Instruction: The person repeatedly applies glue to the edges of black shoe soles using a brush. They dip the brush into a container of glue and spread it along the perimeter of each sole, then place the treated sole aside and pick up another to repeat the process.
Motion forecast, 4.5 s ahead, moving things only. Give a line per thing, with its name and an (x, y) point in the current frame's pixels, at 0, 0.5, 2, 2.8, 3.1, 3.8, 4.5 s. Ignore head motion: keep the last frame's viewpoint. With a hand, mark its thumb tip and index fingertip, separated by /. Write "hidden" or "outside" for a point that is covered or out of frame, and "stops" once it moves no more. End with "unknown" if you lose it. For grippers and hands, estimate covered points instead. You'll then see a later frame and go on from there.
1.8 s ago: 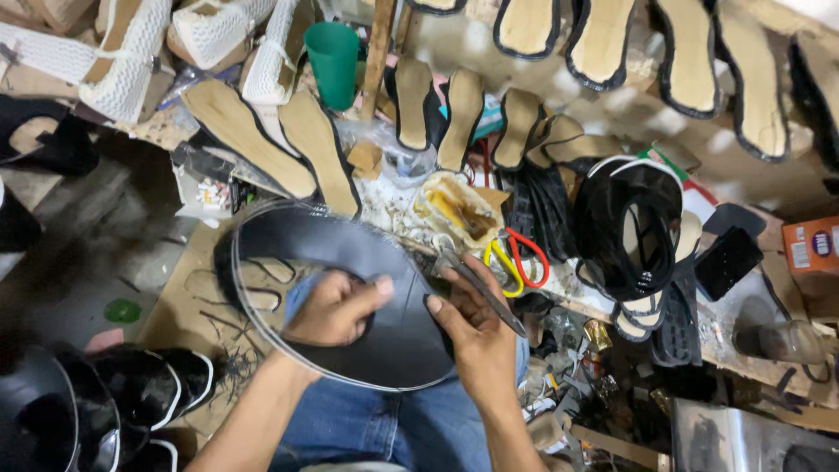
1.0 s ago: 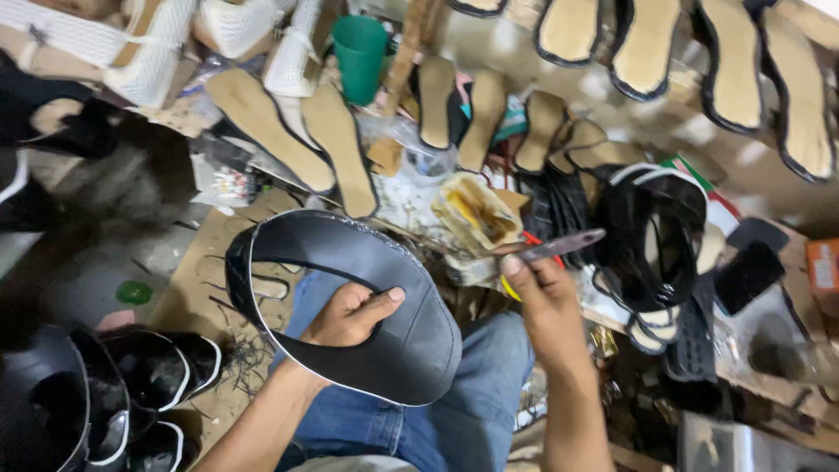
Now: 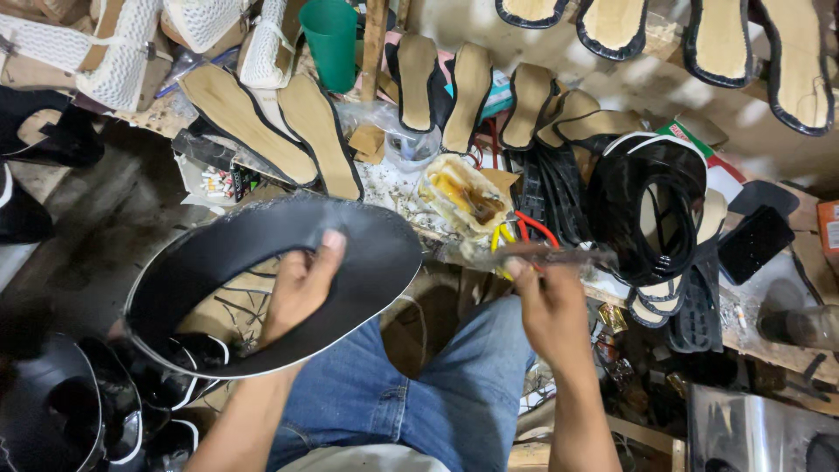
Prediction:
glue brush with dark handle: (531, 257) (522, 163) (461, 266) (509, 171) (544, 214) (487, 295) (477, 244)
black shoe upper with white trim: (275, 286) (322, 333) (364, 294) (298, 314) (331, 305) (351, 293) (335, 283)
left hand: (345, 250)/(367, 255) (347, 275)/(358, 272) (376, 237)/(383, 256) (348, 283)/(341, 293) (371, 266)/(358, 292) (379, 249)/(365, 285) (372, 254)/(358, 283)
right hand: (513, 264)/(508, 254) (496, 176)/(514, 184) (420, 301)/(456, 237) (486, 184)/(496, 179) (522, 224)/(521, 233) (476, 302)/(467, 296) (450, 267)/(472, 220)

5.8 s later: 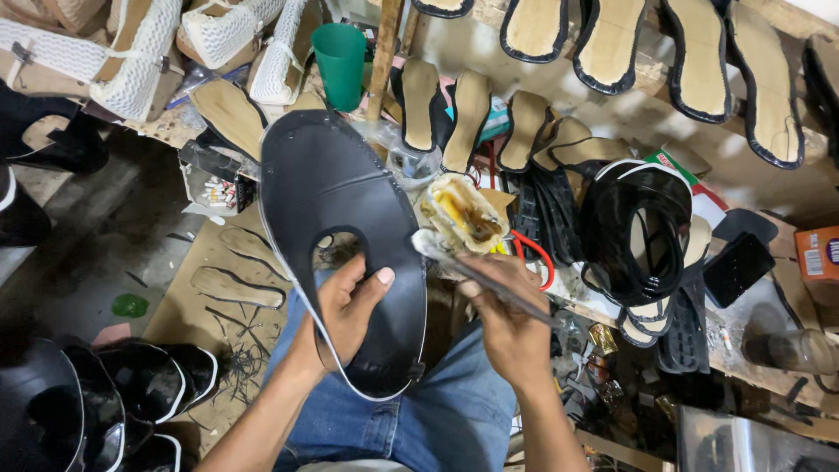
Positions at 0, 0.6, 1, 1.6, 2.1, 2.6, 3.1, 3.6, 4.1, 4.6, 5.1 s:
glue brush with dark handle: (480, 278) (470, 311) (477, 302) (459, 344) (464, 318) (442, 294) (693, 318) outside (698, 264) (728, 288) (696, 398)
black shoe upper with white trim: (343, 252) (310, 249) (349, 249) (352, 269) (349, 248) (228, 249) (497, 207) outside stops
black shoe upper with white trim: hidden hidden hidden hidden hidden hidden hidden (647, 226) (647, 226) (657, 232) (531, 259)
left hand: (389, 271)/(400, 261) (361, 256)/(366, 259) (381, 268)/(395, 255) (359, 256)/(351, 244) (375, 271)/(392, 261) (336, 254)/(302, 230) (419, 280)/(426, 255) (381, 282)/(392, 264) (397, 290)/(408, 280) (503, 304)/(510, 289) (498, 311)/(510, 280)
right hand: (464, 285)/(465, 261) (450, 326)/(450, 312) (462, 304)/(462, 280) (445, 365)/(437, 350) (457, 321)/(449, 302) (401, 358)/(459, 262) (597, 349)/(663, 289) (819, 174)/outside (604, 267)/(721, 260) (632, 288)/(763, 303) (672, 376)/(694, 370)

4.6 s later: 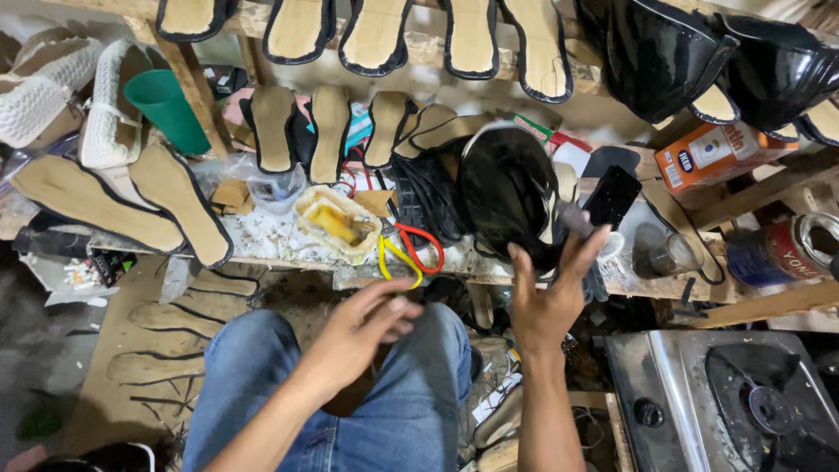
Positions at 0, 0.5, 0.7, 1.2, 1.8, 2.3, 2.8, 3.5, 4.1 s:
glue brush with dark handle: (583, 226) (581, 334) (500, 315) (394, 208) (375, 182) (409, 172) (419, 170) (391, 182) (413, 188)
black shoe upper with white trim: (509, 194) (425, 250) (317, 298) (167, 401) (213, 387) (255, 349) (323, 272) (211, 229) (251, 224)
small plastic glue tub: (337, 224) (337, 224) (337, 224) (337, 224) (337, 224) (346, 213) (346, 196) (344, 245) (345, 243)
left hand: (402, 302)/(411, 285) (409, 309)/(417, 276) (334, 332)/(329, 308) (211, 378)/(199, 369) (248, 370)/(240, 340) (291, 325)/(298, 292) (362, 301)/(373, 273) (302, 205)/(281, 180) (322, 208)/(309, 187)
right hand: (514, 250)/(610, 231) (558, 320)/(575, 308) (476, 306)/(474, 292) (376, 221)/(392, 219) (358, 192)/(365, 189) (399, 175)/(396, 184) (411, 171)/(409, 174) (384, 182)/(376, 190) (414, 182)/(399, 191)

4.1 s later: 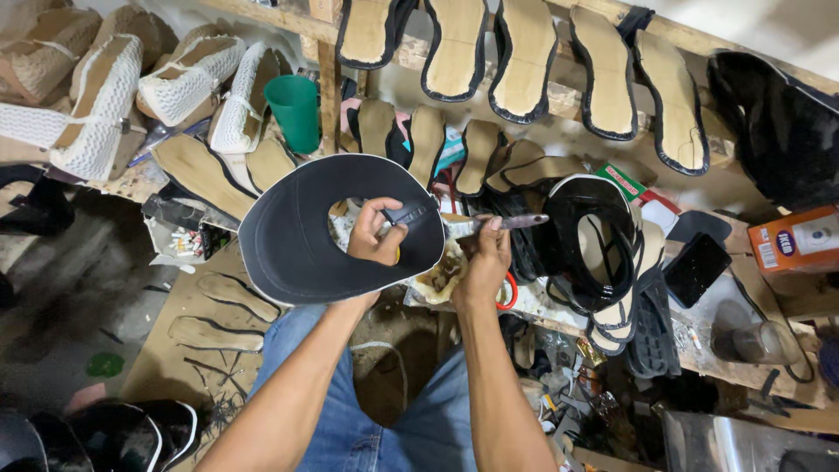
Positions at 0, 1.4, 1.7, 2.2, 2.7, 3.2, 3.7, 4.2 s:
glue brush with dark handle: (496, 223) (507, 223) (521, 255) (501, 265) (447, 212) (444, 219) (471, 211) (465, 296)
black shoe upper with white trim: (341, 229) (335, 231) (293, 273) (302, 251) (293, 351) (293, 337) (331, 340) (362, 315)
small plastic glue tub: (440, 271) (442, 265) (419, 230) stops
left hand: (406, 226)/(399, 204) (399, 223)/(391, 201) (383, 230)/(368, 210) (389, 221)/(376, 200) (334, 317)/(327, 292) (331, 321)/(322, 291) (334, 321)/(328, 284) (367, 308)/(366, 267)
right hand: (499, 217)/(481, 223) (527, 219)/(502, 217) (515, 253)/(494, 243) (498, 255)/(480, 241) (431, 223)/(446, 213) (435, 226)/(448, 225) (460, 212)/(467, 212) (444, 303)/(445, 283)

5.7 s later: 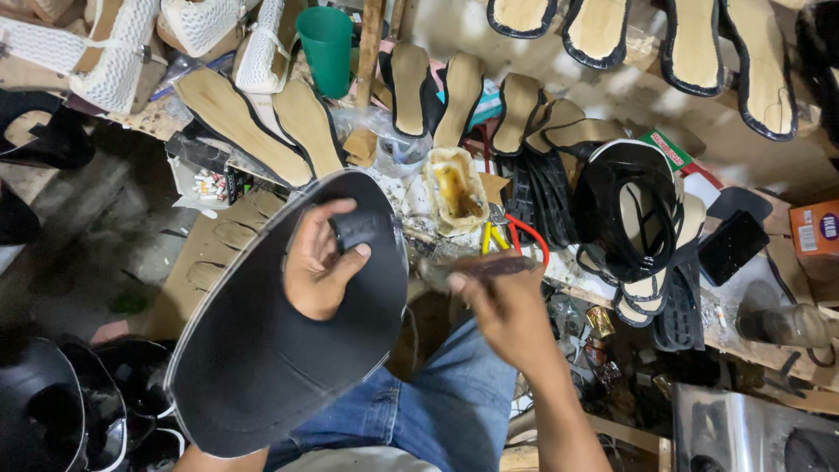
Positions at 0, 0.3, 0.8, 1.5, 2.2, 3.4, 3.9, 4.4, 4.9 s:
glue brush with dark handle: (478, 269) (486, 186) (539, 174) (480, 256) (477, 261) (469, 277) (436, 268) (499, 178) (481, 180)
black shoe upper with white trim: (291, 312) (303, 335) (338, 328) (383, 311) (354, 319) (350, 317) (337, 288) (287, 280) (283, 282)
left hand: (365, 257)/(351, 215) (362, 271)/(337, 222) (354, 268)/(343, 224) (378, 266)/(374, 245) (366, 247)/(361, 241) (366, 257)/(352, 226) (332, 233)/(314, 228) (323, 278)/(319, 263) (318, 285)/(315, 275)
right hand: (460, 280)/(461, 266) (474, 198)/(488, 198) (509, 186)/(521, 197) (457, 258)/(453, 237) (454, 267)/(450, 261) (448, 283)/(447, 272) (410, 303)/(441, 236) (479, 190)/(494, 200) (468, 195)/(479, 193)

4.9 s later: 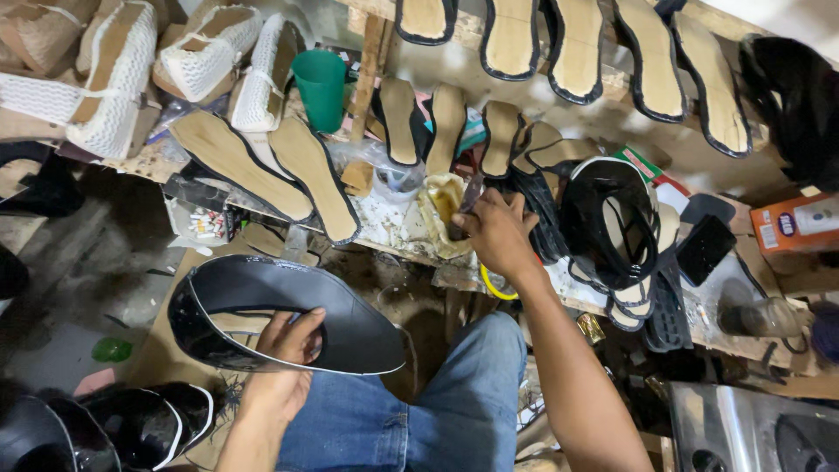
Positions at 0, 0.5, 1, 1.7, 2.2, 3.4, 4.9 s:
glue brush with dark handle: (469, 203) (531, 218) (466, 269) (472, 287) (499, 270) (486, 225) (471, 285)
black shoe upper with white trim: (283, 316) (303, 311) (340, 324) (275, 313) (289, 339) (314, 338) (335, 345)
left hand: (319, 316)/(314, 306) (345, 307)/(346, 290) (377, 319)/(382, 311) (330, 285)/(331, 273) (360, 313)/(371, 319) (333, 286)/(329, 316) (339, 299)/(345, 294)
right hand: (458, 218)/(467, 216) (507, 224)/(509, 238) (458, 280)/(448, 263) (461, 294)/(450, 290) (484, 276)/(475, 265) (472, 236)/(474, 228) (458, 295)/(450, 291)

